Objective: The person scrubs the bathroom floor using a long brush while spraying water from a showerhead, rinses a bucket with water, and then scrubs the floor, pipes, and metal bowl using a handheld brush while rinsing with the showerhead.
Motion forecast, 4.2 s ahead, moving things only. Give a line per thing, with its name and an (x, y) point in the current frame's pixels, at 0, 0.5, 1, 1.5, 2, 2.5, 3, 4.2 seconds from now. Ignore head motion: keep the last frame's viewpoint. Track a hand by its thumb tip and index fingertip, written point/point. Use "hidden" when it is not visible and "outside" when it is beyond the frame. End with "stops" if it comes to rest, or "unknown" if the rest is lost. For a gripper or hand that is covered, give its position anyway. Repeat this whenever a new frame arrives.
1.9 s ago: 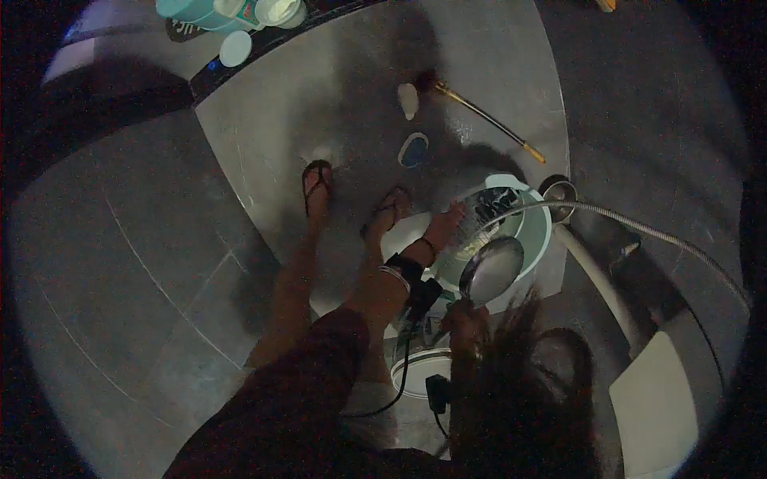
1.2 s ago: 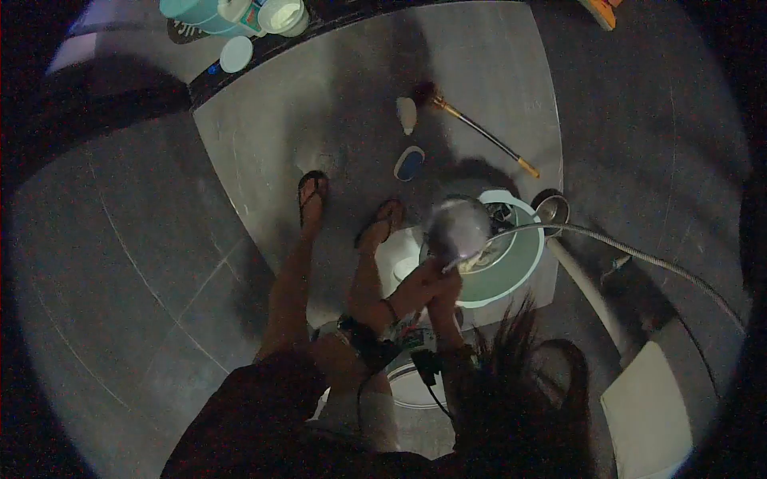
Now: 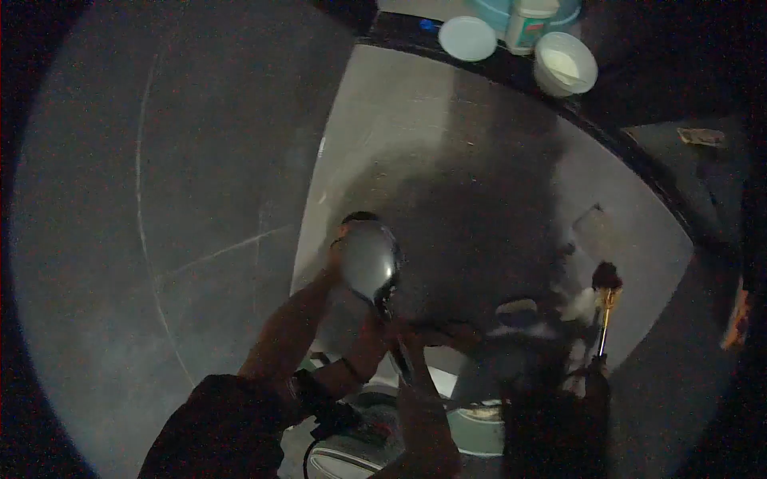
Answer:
chrome handheld showerhead: (372, 260) (392, 211) (393, 159) (366, 174) (351, 159) (352, 172) (337, 172) (361, 74)
long brush with yellow handle: (603, 335) (625, 324) (576, 219) (434, 116) (390, 111) (384, 109) (402, 102) (485, 128)
left hand: (402, 314)/(397, 309) (414, 268)/(411, 261) (417, 207)/(429, 207) (403, 209)/(405, 205) (388, 190)/(395, 183) (396, 215)/(399, 194) (376, 195)/(375, 193) (391, 140)/(378, 121)
right hand: (597, 357)/(606, 348) (617, 362)/(628, 351) (593, 234)/(592, 209) (460, 130)/(449, 106) (413, 121)/(404, 99) (405, 120)/(389, 96) (416, 112)/(403, 80) (491, 160)/(505, 123)

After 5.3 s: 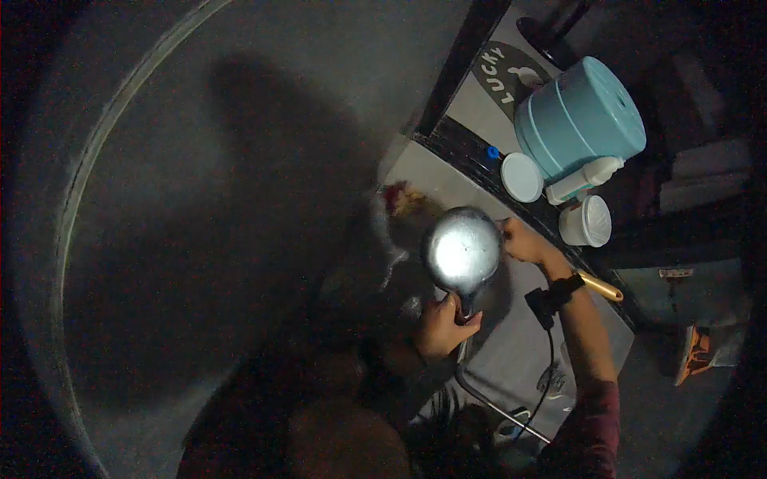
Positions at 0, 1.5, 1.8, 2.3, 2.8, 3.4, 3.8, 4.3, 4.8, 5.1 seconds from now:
chrome handheld showerhead: (463, 249) (468, 267) (504, 263) (642, 288) (677, 338) (693, 353) (710, 366) (659, 399) (645, 389) (644, 394)
long brush with yellow handle: (501, 237) (551, 303) (616, 349) (627, 429) (630, 462) (627, 465) hidden hidden hidden outside
left hand: (480, 311)/(458, 309) (485, 312)/(482, 316) (512, 320)/(506, 324) (612, 328)/(607, 332) (648, 359)/(650, 350) (678, 362)/(682, 350) (690, 392)/(695, 380) (639, 428)/(646, 413) (634, 403)/(647, 378) (642, 395)/(648, 381)
right hand: (497, 229)/(488, 216) (550, 295)/(548, 290) (611, 329)/(608, 323) (630, 429)/(632, 424) (629, 466)/(630, 461) (626, 469)/(625, 464) unknown

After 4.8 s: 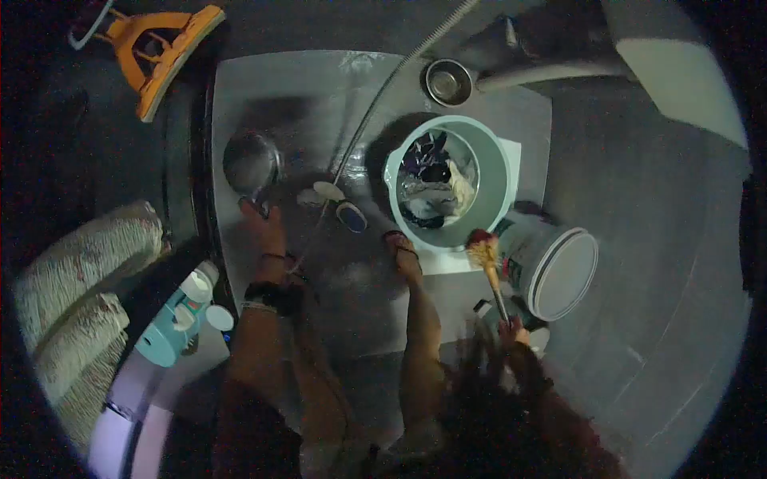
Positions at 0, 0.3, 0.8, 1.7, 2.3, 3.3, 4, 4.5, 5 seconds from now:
chrome handheld showerhead: (252, 165) (258, 161) (351, 243) (401, 313) (405, 340) (434, 304) (438, 274) (463, 244) (442, 178)
long brush with yellow handle: (502, 311) (460, 348) (421, 353) (383, 352) (376, 358) (391, 351) (404, 338) (413, 321) (413, 315)
left hand: (273, 203)/(241, 192) (261, 199)/(242, 186) (335, 246)/(332, 234) (395, 292)/(396, 292) (404, 314)/(404, 315) (420, 291)/(426, 286) (422, 272)/(421, 265) (442, 239)/(443, 227) (437, 198)/(430, 192)
right hand: (500, 318)/(506, 318) (457, 340)/(462, 338) (417, 347)/(421, 350) (379, 348)/(379, 352) (371, 354)/(373, 358) (389, 349)/(388, 351) (399, 335)/(399, 338) (405, 326)/(405, 328) (406, 321)/(407, 323)

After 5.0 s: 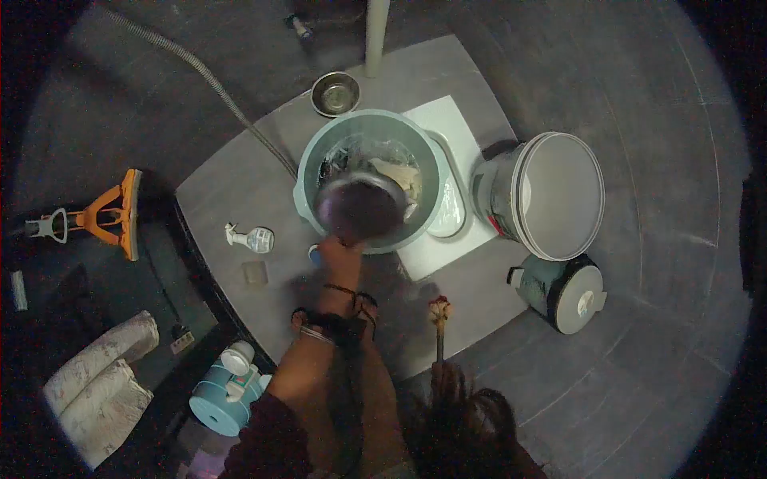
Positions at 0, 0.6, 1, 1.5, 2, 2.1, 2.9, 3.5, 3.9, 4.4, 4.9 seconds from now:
chrome handheld showerhead: (361, 207) (268, 120) (248, 124) (274, 133) (349, 216) (360, 232) (333, 219) (250, 222) (211, 224) (187, 234) (225, 227)
long brush with yellow handle: (440, 350) (443, 345) (443, 346) (437, 349) (431, 348) (429, 347) (416, 338) (406, 289) (106, 9) hidden (382, 201)
left hand: (363, 236)/(353, 232) (294, 147)/(276, 163) (277, 145)/(269, 153) (275, 169)/(263, 167) (315, 241)/(308, 226) (322, 256)/(315, 240) (312, 257)/(300, 250) (228, 278)/(219, 278) (182, 295)/(173, 293) (163, 291)/(160, 293) (189, 281)/(177, 279)
right hand: (431, 360)/(436, 360) (438, 359)/(442, 355) (440, 354)/(440, 357) (432, 351)/(433, 353) (407, 354)/(407, 356) (402, 357)/(401, 358) (400, 363)/(397, 363) (312, 345)/(332, 341) unknown

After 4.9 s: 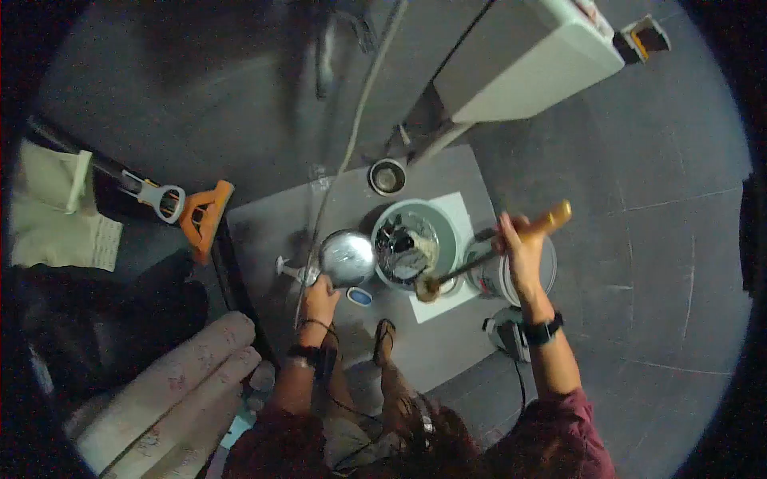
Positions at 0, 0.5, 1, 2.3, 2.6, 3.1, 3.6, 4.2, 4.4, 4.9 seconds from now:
chrome handheld showerhead: (346, 257) (412, 262) (416, 252) (420, 241) stops
long brush with yellow handle: (491, 254) (469, 346) (433, 354) hidden (394, 312) (408, 326) stops
clear square plastic tray: (295, 303) (295, 303) (295, 303) (295, 303) (295, 303) (305, 301) (345, 295) (435, 314) (441, 315) (365, 310)
left hand: (338, 287)/(328, 284) (397, 261)/(397, 257) (401, 249)/(400, 246) (279, 272)/(273, 275) (286, 310)/(280, 309) (298, 310)/(295, 306) (335, 297)/(331, 294) (274, 266)/(271, 265) (279, 265)/(271, 261) (283, 262)/(272, 258)
right hand: (504, 216)/(501, 225) (494, 319)/(489, 324) (473, 339)/(466, 339) (405, 314)/(410, 308) (426, 304)/(431, 297) (354, 293)/(350, 286) (353, 295)/(349, 283) (441, 313)/(447, 304) (444, 305)/(452, 293) (377, 304)/(383, 299)

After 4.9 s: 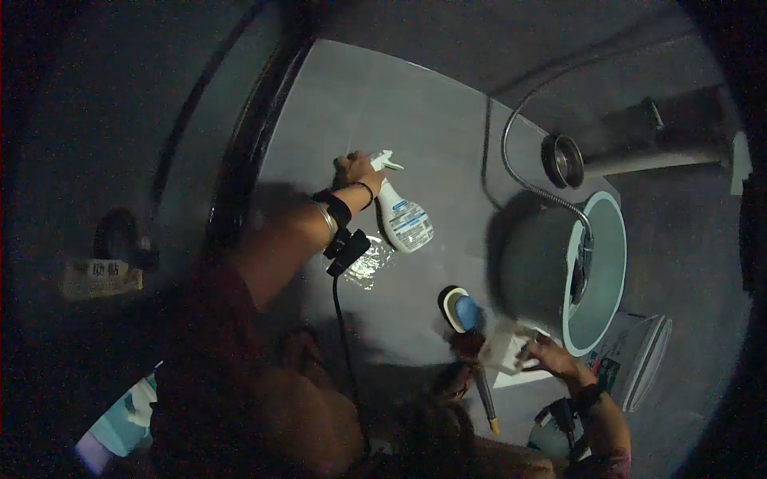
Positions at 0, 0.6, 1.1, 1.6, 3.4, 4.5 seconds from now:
chrome handheld showerhead: (581, 273) (581, 273) (581, 273) (581, 253) (607, 128) (542, 161)
clear square plastic tray: (507, 346) (477, 240) (503, 238) stops
left hand: (380, 174)/(361, 155) (391, 169)/(377, 147) (417, 174)/(403, 139) (514, 229)/(536, 191) (596, 175)/(586, 161) (537, 187)/(543, 172)
right hand: (526, 342)/(522, 335) (495, 245)/(488, 245) (578, 266)/(574, 256) (602, 246)/(605, 242) unknown

